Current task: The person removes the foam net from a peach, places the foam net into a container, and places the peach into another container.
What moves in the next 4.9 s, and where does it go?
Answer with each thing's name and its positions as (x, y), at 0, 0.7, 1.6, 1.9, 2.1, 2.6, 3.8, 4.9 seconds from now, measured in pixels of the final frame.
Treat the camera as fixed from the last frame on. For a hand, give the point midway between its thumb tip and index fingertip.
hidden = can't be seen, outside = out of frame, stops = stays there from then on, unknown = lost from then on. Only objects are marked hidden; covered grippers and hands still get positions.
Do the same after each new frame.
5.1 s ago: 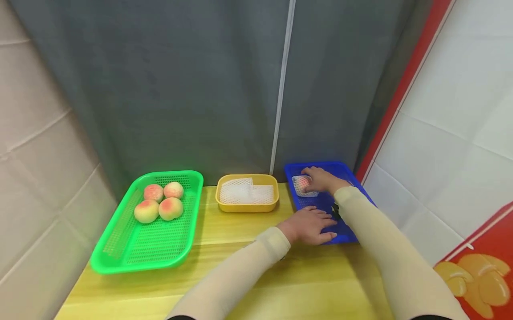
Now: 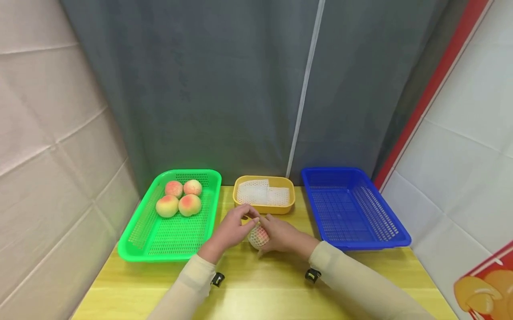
yellow-pink peach: (259, 236) (264, 236) (264, 236) (264, 236) (264, 230) (269, 214) (269, 218) (257, 216)
white foam net: (258, 236) (264, 236) (263, 236) (263, 236) (263, 230) (268, 214) (268, 219) (273, 216)
left hand: (258, 220) (253, 218) (248, 226) (249, 224) (249, 221) (249, 213) (262, 222) (258, 216)
right hand: (255, 236) (269, 227) (262, 237) (262, 236) (263, 232) (268, 216) (267, 222) (275, 220)

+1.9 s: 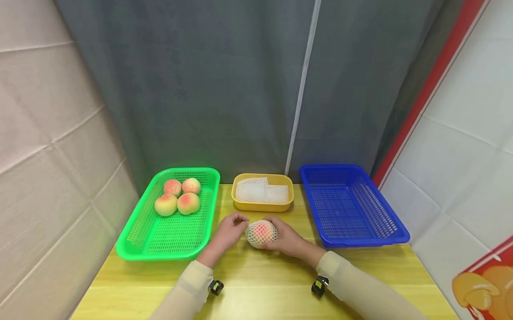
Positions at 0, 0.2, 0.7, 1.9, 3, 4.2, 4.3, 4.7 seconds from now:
yellow-pink peach: (262, 234) (262, 228) (268, 212) (267, 216) (255, 214) (250, 216) stops
white foam net: (261, 234) (262, 228) (266, 212) (266, 217) (271, 214) (274, 174) (274, 170) (268, 168)
left hand: (247, 223) (247, 219) (248, 212) (260, 220) (256, 214) (250, 214) stops
right hand: (261, 234) (261, 230) (266, 214) (265, 220) (273, 218) (281, 173) (279, 168) (275, 167)

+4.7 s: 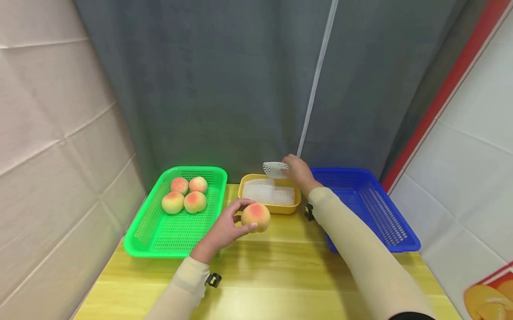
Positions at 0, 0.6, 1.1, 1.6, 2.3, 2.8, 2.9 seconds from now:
yellow-pink peach: (256, 217) (255, 217) (255, 217) (254, 215) (250, 212) (241, 209) (233, 207)
white foam net: (276, 170) (274, 184) (273, 187) (274, 188) (281, 189) stops
left hand: (255, 216) (254, 215) (255, 215) (253, 213) (250, 210) (240, 207) (233, 204)
right hand: (282, 168) (279, 189) (277, 190) (277, 192) (281, 182) (281, 206) (282, 212)

